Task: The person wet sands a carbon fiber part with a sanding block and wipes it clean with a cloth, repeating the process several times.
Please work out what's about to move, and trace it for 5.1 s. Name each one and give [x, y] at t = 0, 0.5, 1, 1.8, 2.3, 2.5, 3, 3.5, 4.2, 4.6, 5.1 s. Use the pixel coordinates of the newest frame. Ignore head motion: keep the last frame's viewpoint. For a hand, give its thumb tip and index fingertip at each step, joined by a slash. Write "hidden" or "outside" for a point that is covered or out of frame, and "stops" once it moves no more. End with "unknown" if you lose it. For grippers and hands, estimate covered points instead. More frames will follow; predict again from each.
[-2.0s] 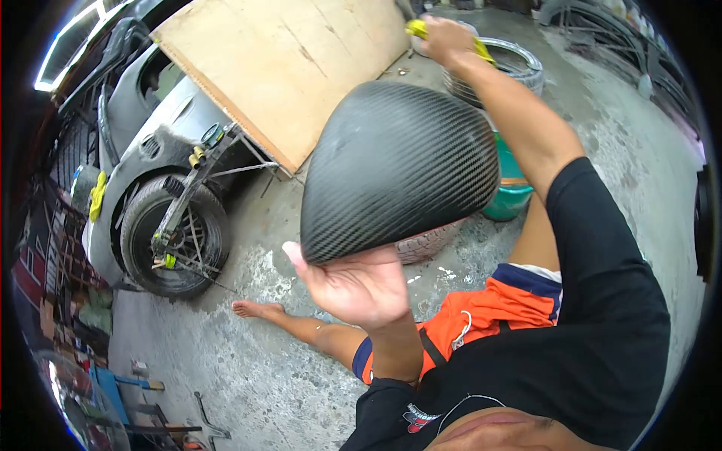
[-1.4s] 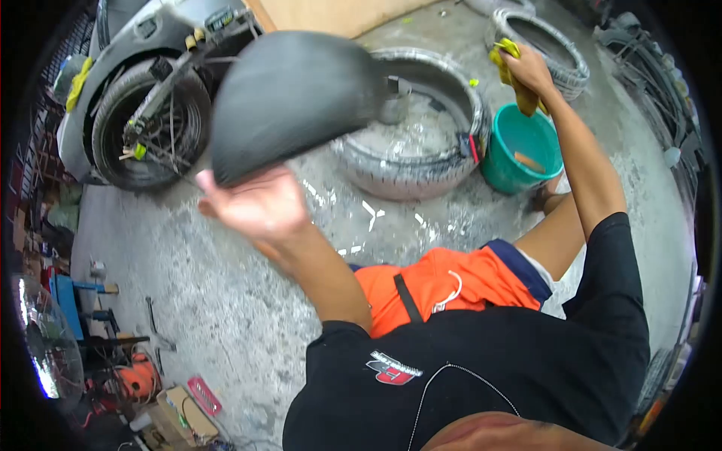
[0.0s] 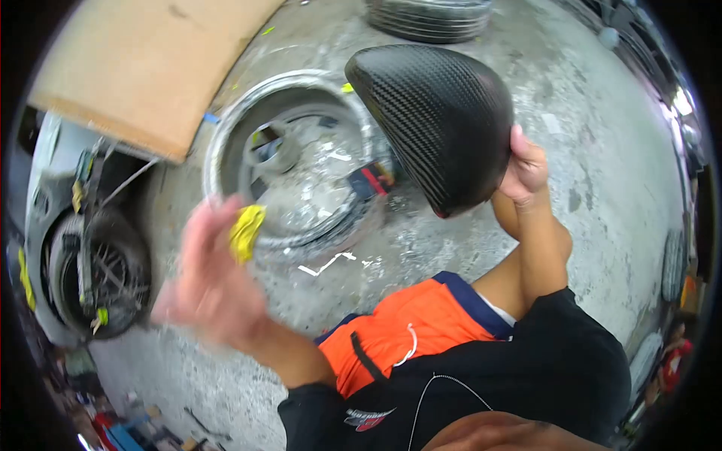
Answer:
carbon fiber mirror cover: [442, 122] [443, 127] [419, 147] [398, 152] [402, 157] [407, 151] [382, 197] [394, 168] [419, 147] [413, 149] [406, 155]
right hand: [520, 126]/[480, 112] [522, 126]/[482, 112] [502, 147]/[465, 138] [482, 134]/[440, 132] [469, 132]/[426, 126] [478, 136]/[435, 126] [387, 238]/[367, 209] [458, 171]/[419, 153] [466, 146]/[437, 127] [471, 146]/[439, 130] [466, 152]/[433, 137]

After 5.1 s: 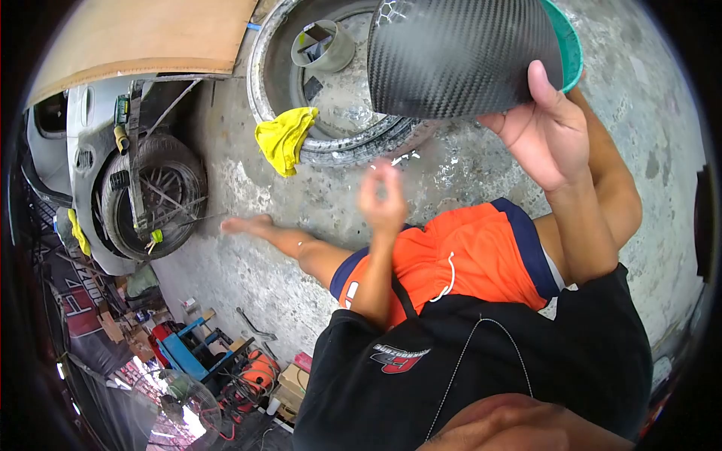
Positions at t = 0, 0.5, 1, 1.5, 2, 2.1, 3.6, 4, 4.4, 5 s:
carbon fiber mirror cover: [460, 54] [406, 111] [402, 110] [413, 110] [416, 113] [393, 108] [361, 192] [327, 178] [380, 150] [337, 200]
left hand: [390, 170]/[389, 167] [250, 23]/outside [271, 129]/[341, 111] [329, 140]/[364, 112] [340, 172]/[367, 124] [351, 180]/[365, 139] [376, 289]/[368, 286] [356, 262]/[348, 251] [399, 268]/[396, 253] [352, 266]/[350, 253]
right hand: [546, 64]/[499, 36] [479, 109]/[440, 96] [491, 93]/[446, 87] [475, 98]/[432, 95] [500, 101]/[445, 113] [481, 97]/[437, 115] [372, 51]/[368, 36] [432, 219]/[419, 206] [216, 192]/[198, 196] [398, 93]/[389, 75]

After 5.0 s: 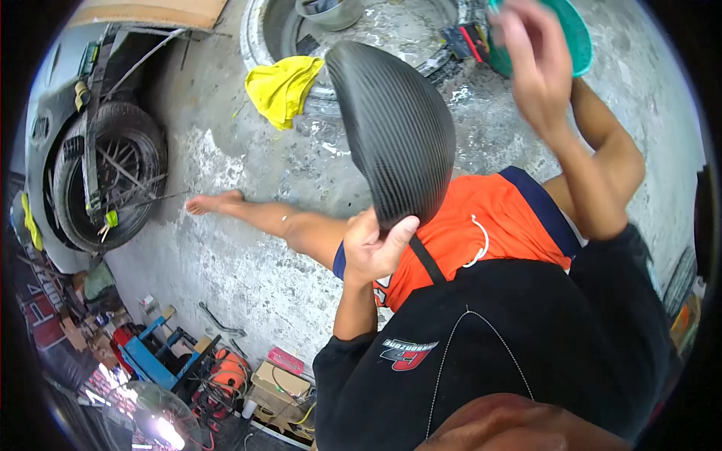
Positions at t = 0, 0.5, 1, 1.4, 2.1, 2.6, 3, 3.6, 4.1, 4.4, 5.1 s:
carbon fiber mirror cover: [395, 133] [374, 113] [424, 159] [392, 105] [312, 113] [367, 67] [387, 51] [377, 76] [379, 65] [383, 69] [361, 75]
left hand: [413, 217]/[408, 201] [384, 203]/[381, 178] [423, 245]/[423, 230] [387, 187]/[319, 150] [340, 204]/[287, 154] [404, 154]/[385, 122] [420, 184]/[388, 113] [360, 201]/[323, 131] [399, 207]/[376, 145] [379, 211]/[339, 133] [310, 179]/[268, 136]
right hand: [510, 24]/[505, 6] [506, 60]/[505, 38] outside [347, 308]/[315, 325] [514, 98]/[502, 69] [509, 133]/[497, 109] stops

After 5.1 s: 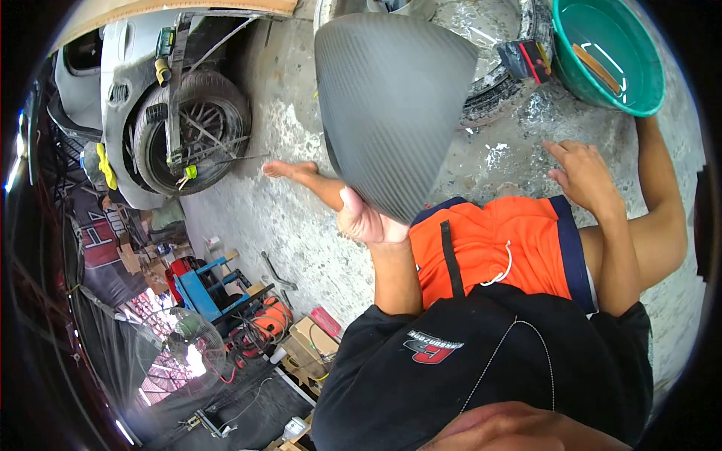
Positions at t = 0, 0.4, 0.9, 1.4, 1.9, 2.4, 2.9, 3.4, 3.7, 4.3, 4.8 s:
carbon fiber mirror cover: [390, 107] [349, 119] [295, 159] [328, 142] [342, 151] [317, 203] [328, 204] [354, 178] [404, 156] [437, 138] [430, 125]
red and black sanding block with sandpaper: [525, 61] [525, 61] [525, 61] [525, 61] [525, 61] [525, 61] [528, 51] [523, 58] [522, 68] [518, 94] [513, 123]
left hand: [335, 194]/[309, 156] [339, 156]/[355, 126] [297, 201]/[297, 167] [304, 183]/[304, 151] [360, 211]/[354, 175] [325, 236]/[322, 209] [322, 228]/[328, 196] [357, 235]/[366, 198] [393, 189]/[403, 160] [424, 142]/[439, 122] [435, 131]/[456, 110]
right hand: [557, 172]/[550, 144] [560, 165]/[546, 135] [562, 166]/[551, 137] [557, 173]/[548, 145] [521, 140]/[527, 89] [496, 50]/[519, 16] [530, 44]/[532, 24] [516, 58]/[523, 40] [575, 26]/[586, 21] [582, 28]/[580, 14] [510, 134]/[501, 108]

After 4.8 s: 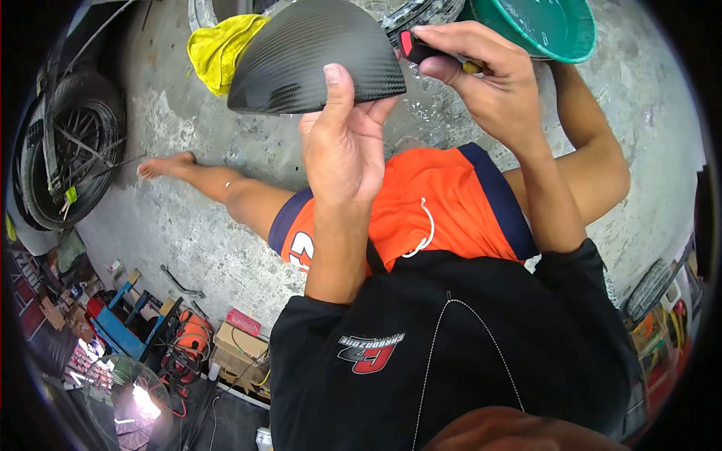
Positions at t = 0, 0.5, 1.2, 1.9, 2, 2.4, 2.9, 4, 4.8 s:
carbon fiber mirror cover: [316, 62] [318, 33] [332, 71] [329, 81] [331, 82] [328, 84] [303, 89] [282, 58] [295, 44]
red and black sanding block with sandpaper: [434, 52] [445, 39] [473, 8] [398, 79] [397, 110] [396, 70] [379, 102] [496, 57] [485, 58]
left hand: [324, 67]/[352, 42] [408, 52]/[399, 35] [389, 116]/[387, 103] [349, 85]/[352, 69] [342, 86]/[342, 69] [338, 90]/[335, 72] [325, 99]/[321, 78] [370, 101]/[353, 77] [399, 108]/[395, 112]
right hand: [428, 67]/[418, 34] [428, 41]/[437, 18] outside [415, 93]/[386, 63] [421, 113]/[387, 90] [416, 84]/[386, 56] [403, 106]/[373, 81] [487, 54]/[478, 37] [474, 56]/[464, 42]

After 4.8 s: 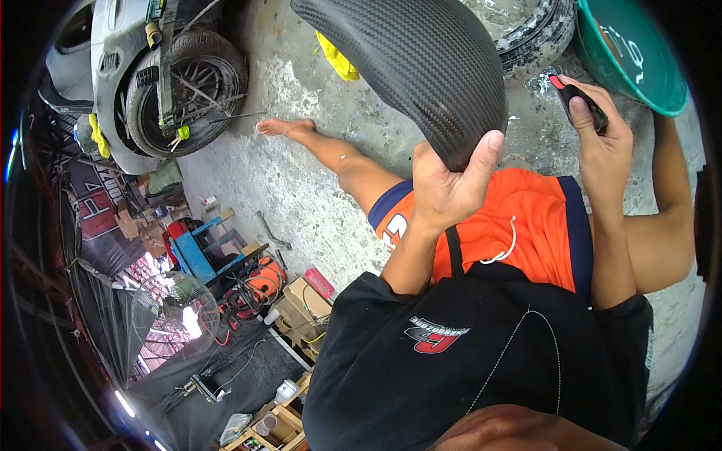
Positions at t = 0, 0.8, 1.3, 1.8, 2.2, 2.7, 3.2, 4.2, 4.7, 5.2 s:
carbon fiber mirror cover: [420, 65] [447, 66] [456, 66] [441, 92] [436, 97] [405, 113] [405, 110] [417, 106] [418, 108] [404, 115]
red and black sanding block with sandpaper: [578, 103] [575, 102] [574, 101] [561, 80] [500, 104] [472, 129] [466, 107] [641, 52] hidden [450, 98]
left hand: [497, 136]/[494, 139] [418, 126]/[393, 86] [385, 145]/[351, 90] [454, 126]/[447, 100] [465, 125]/[464, 113] [452, 160]/[452, 147] [458, 161]/[451, 144] [413, 122]/[403, 105] [425, 129]/[416, 109] [416, 128]/[405, 106]
right hand: [570, 97]/[564, 81] [572, 99]/[569, 82] [569, 98]/[566, 82] [554, 77]/[553, 62] [508, 110]/[492, 91] [478, 125]/[462, 113] [469, 83]/[457, 84] [630, 48]/[632, 44] [617, 9]/[620, 7] [457, 92]/[440, 86]

